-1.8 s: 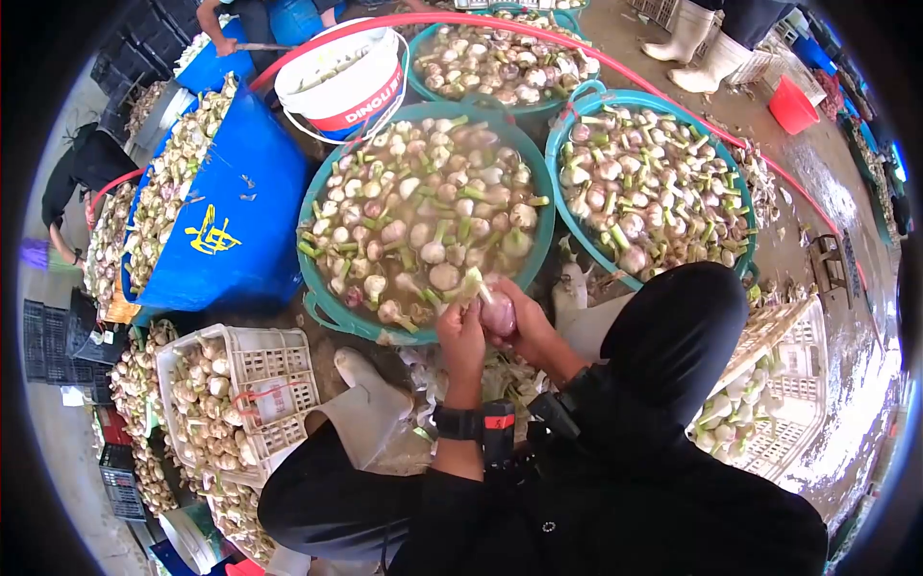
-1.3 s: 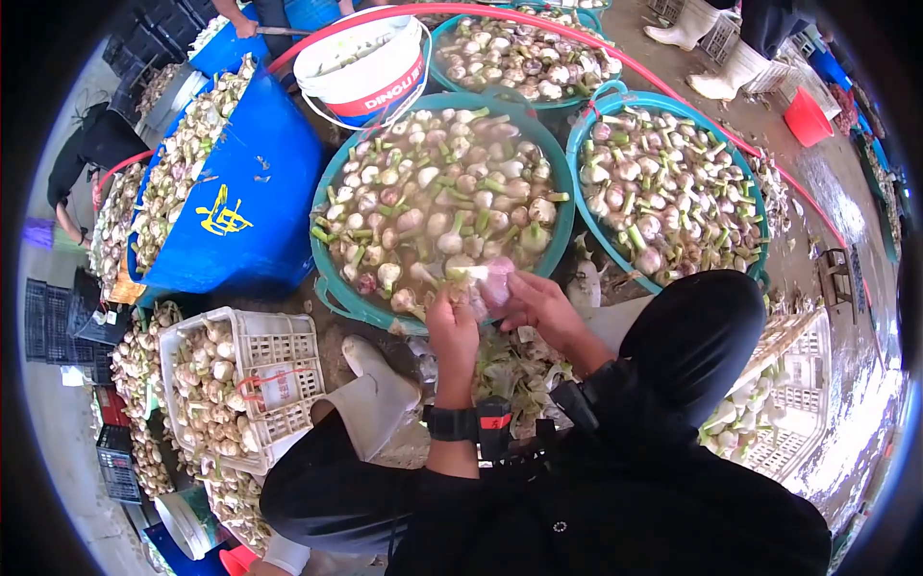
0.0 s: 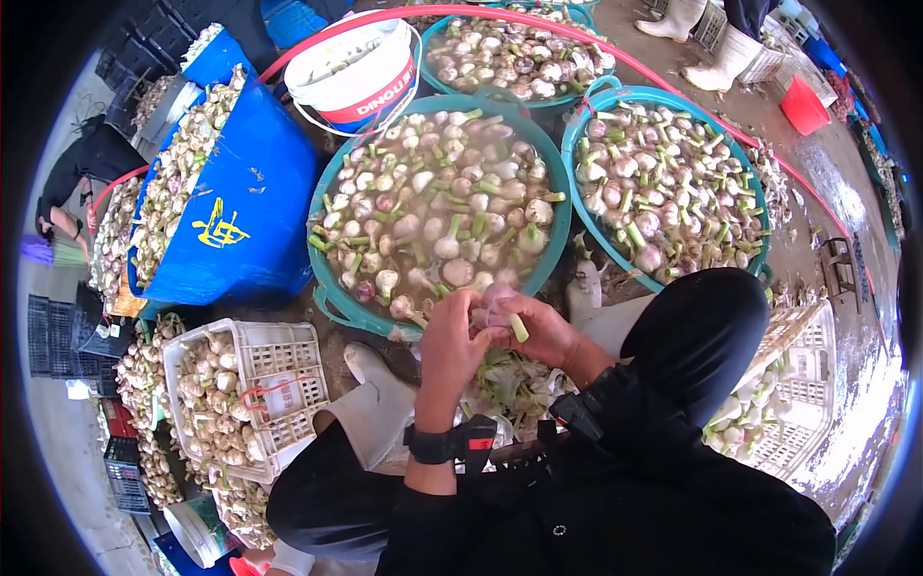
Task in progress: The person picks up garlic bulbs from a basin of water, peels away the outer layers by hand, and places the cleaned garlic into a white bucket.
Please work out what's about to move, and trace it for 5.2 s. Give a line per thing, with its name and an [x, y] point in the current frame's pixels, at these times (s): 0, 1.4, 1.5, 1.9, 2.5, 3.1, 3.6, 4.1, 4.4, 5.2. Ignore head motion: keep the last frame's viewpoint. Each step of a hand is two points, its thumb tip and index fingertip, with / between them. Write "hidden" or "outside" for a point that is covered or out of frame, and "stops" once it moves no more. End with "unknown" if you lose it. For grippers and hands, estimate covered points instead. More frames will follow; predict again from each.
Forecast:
purple garlic bulb: [495, 308] [484, 292] [483, 290] [506, 309] [509, 307] [528, 304] [524, 311] [519, 321] [505, 330] [522, 342]
pinkish-white garlic bulb: hidden hidden hidden hidden hidden hidden [464, 263] [447, 270] [489, 288] [495, 305]
left hand: [495, 318]/[476, 309] [470, 300]/[456, 304] [472, 299]/[458, 306] [479, 308]/[464, 316] [495, 316]/[491, 308] [484, 321]/[486, 322] [462, 274]/[465, 291] [460, 266]/[447, 260] [464, 290]/[462, 283] [472, 294]/[483, 287]
right hand: [508, 297]/[488, 297] [530, 300]/[492, 277] [531, 298]/[496, 276] [517, 277]/[499, 281] [510, 289]/[499, 289] [535, 276]/[520, 266] [525, 290]/[522, 274] [507, 292]/[501, 281] [489, 297]/[482, 275] [496, 318]/[496, 288]

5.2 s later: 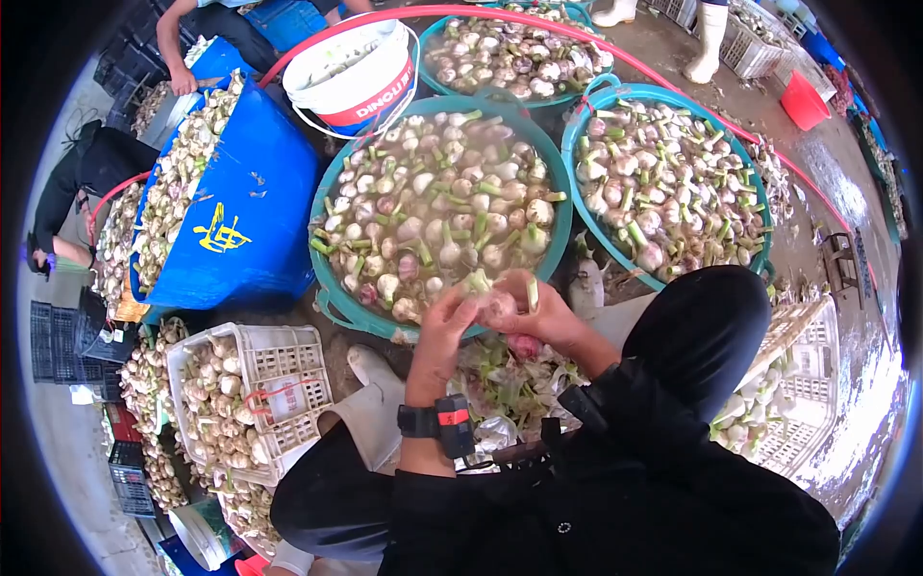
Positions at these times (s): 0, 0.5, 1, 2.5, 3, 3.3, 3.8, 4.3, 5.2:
pinkish-white garlic bulb: [496, 307] [491, 316] [488, 309] [498, 309] [500, 311] [494, 325] [500, 308] [494, 334] [495, 320]
left hand: [473, 296]/[484, 289] [465, 291]/[474, 296] [438, 295]/[457, 293] [461, 339]/[457, 320] [481, 317]/[480, 310] [457, 308]/[456, 299] [486, 315]/[486, 306] [469, 316]/[462, 297] [470, 313]/[470, 311]
right hand: [497, 320]/[497, 290] [507, 309]/[489, 312] [496, 325]/[478, 308] [515, 292]/[492, 312] [506, 297]/[495, 304] [501, 309]/[484, 323] [511, 292]/[493, 302] [502, 304]/[485, 342] [502, 305]/[486, 323]

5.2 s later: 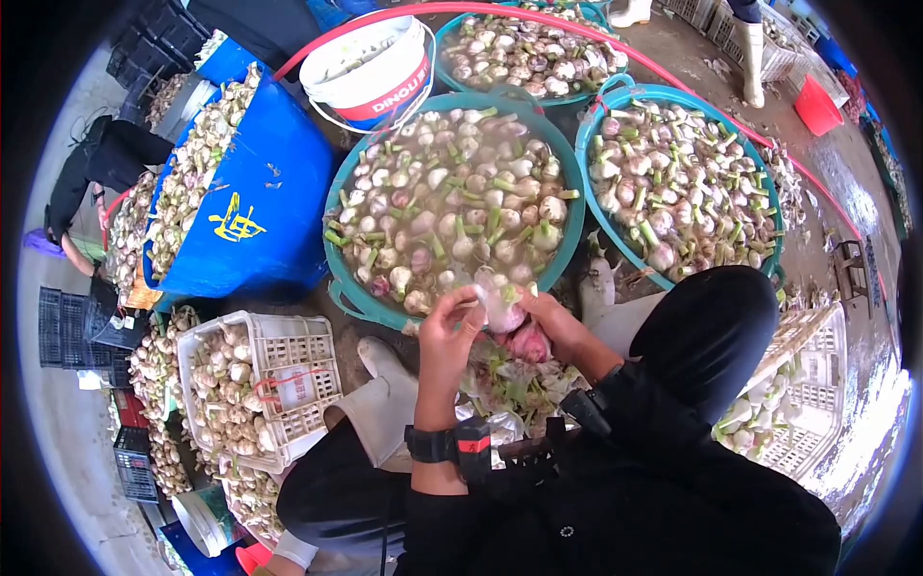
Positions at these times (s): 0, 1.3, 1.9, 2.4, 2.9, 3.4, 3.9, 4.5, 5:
purple garlic bulb: [528, 341] [524, 353] [523, 355] [520, 362] [527, 344] [524, 345] [528, 334] [416, 171] [345, 77]
pinkish-white garlic bulb: [505, 312] [500, 325] [499, 306] [492, 315] [499, 307] [502, 305] [503, 292] [501, 284] hidden
left hand: [481, 305]/[480, 303] [491, 316]/[488, 302] [472, 303]/[472, 303] [460, 296]/[471, 300] [456, 298]/[469, 310] [490, 314]/[477, 304] [474, 301]/[473, 293] [526, 313]/[489, 272] [351, 63]/[340, 55]
right hand: [513, 298]/[496, 316] [510, 304]/[492, 320] [496, 320]/[488, 297] [494, 328]/[487, 299] [505, 310]/[495, 289] [497, 329]/[495, 286] [513, 301]/[504, 273] [507, 301]/[505, 265] [525, 267]/[523, 252]

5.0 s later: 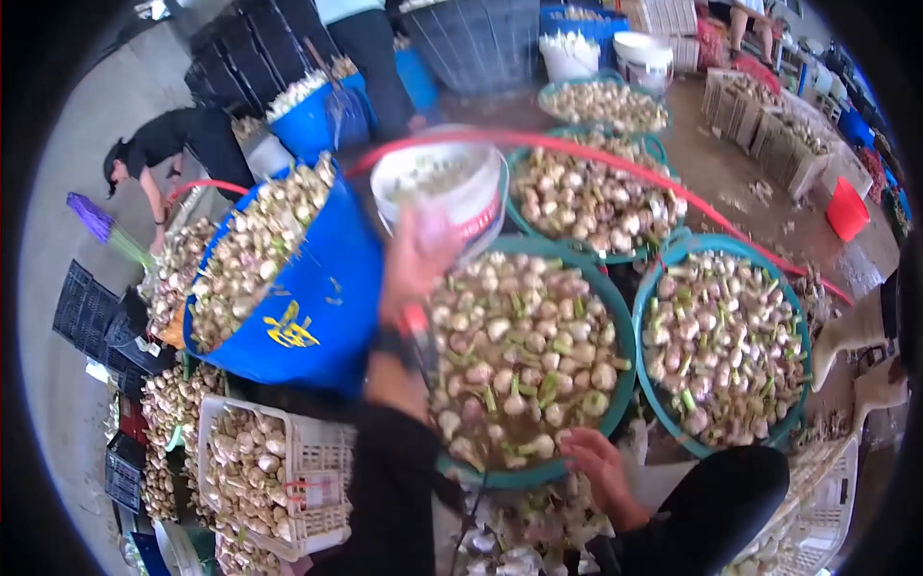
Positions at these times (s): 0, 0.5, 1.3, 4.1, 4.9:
purple garlic bulb: [431, 230] [462, 174] stops
white garlic bulb with long green stem: hidden hidden [558, 444] [574, 459] [500, 482]
left hand: [443, 225]/[429, 205] [493, 399]/[471, 381] [536, 454]/[538, 459] [545, 483]/[535, 479] [465, 474]/[470, 462]
right hand: [577, 451]/[576, 432] [557, 460]/[553, 447] [557, 455]/[561, 427] [555, 465]/[553, 453] [551, 480]/[542, 479]

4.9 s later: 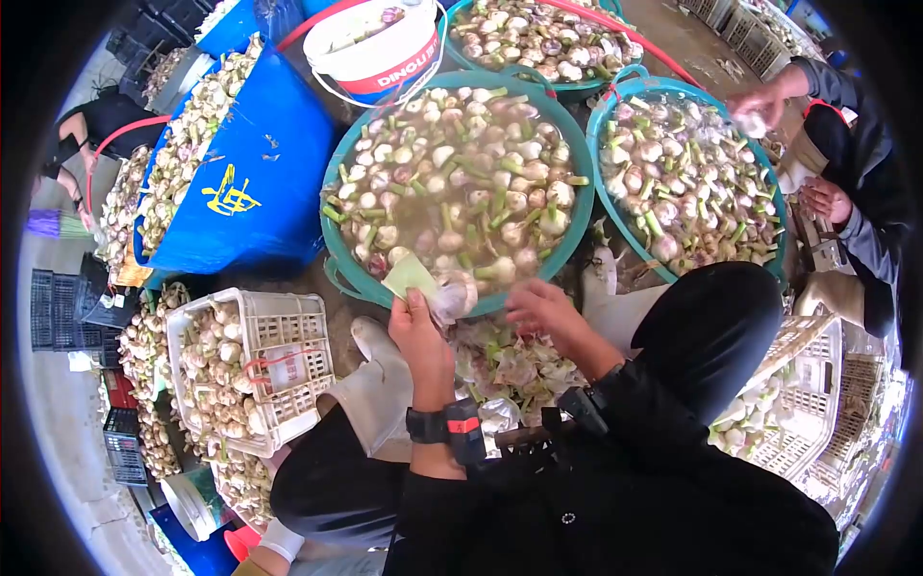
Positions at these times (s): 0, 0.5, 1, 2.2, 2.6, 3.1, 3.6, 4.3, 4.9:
white garlic bulb with long green stem: [453, 295] [509, 307] [518, 290] [517, 296] [518, 299] [528, 293] [528, 285] [522, 283] [519, 297]
left hand: [411, 288]/[417, 276] [437, 294]/[452, 282] [486, 327]/[476, 314] [497, 305]/[494, 302] [494, 316]/[503, 309] [406, 329]/[421, 313] [510, 317]/[506, 310] [486, 208]/[479, 188] [437, 205]/[442, 218]
right hand: [510, 291]/[503, 298] [512, 276]/[493, 279] [528, 271]/[514, 265] [524, 283]/[515, 273] [527, 274]/[503, 282] [539, 271]/[514, 266] [537, 263]/[526, 253] [521, 260]/[518, 251] [513, 264]/[506, 260]

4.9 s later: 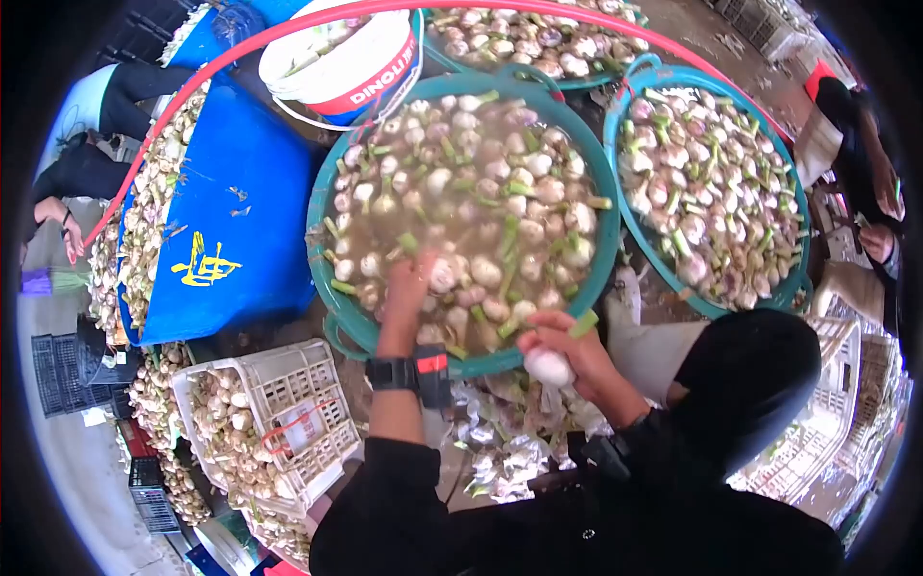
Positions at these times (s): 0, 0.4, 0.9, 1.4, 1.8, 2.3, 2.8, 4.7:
white garlic bulb with long green stem: [548, 366] [557, 398] [560, 403] [569, 389] [564, 416] [564, 431] [560, 419] [620, 436]
white garlic bulb with thick green stem: [438, 272] [535, 353] [534, 377] [537, 376] [531, 387] [533, 393] [521, 390] [566, 424]
left hand: [441, 255]/[448, 266] [507, 358]/[513, 357] [512, 380]/[520, 383] [513, 380]/[518, 371] [499, 382]/[509, 371] [494, 362]/[516, 357] [480, 378]/[491, 375] [520, 445]/[515, 415]
right hand: [540, 330]/[530, 319] [539, 371]/[530, 338] [531, 406]/[538, 358] [536, 402]/[535, 355] [547, 388]/[533, 357] [547, 382]/[520, 387] [537, 396]/[521, 365] [616, 413]/[601, 385]

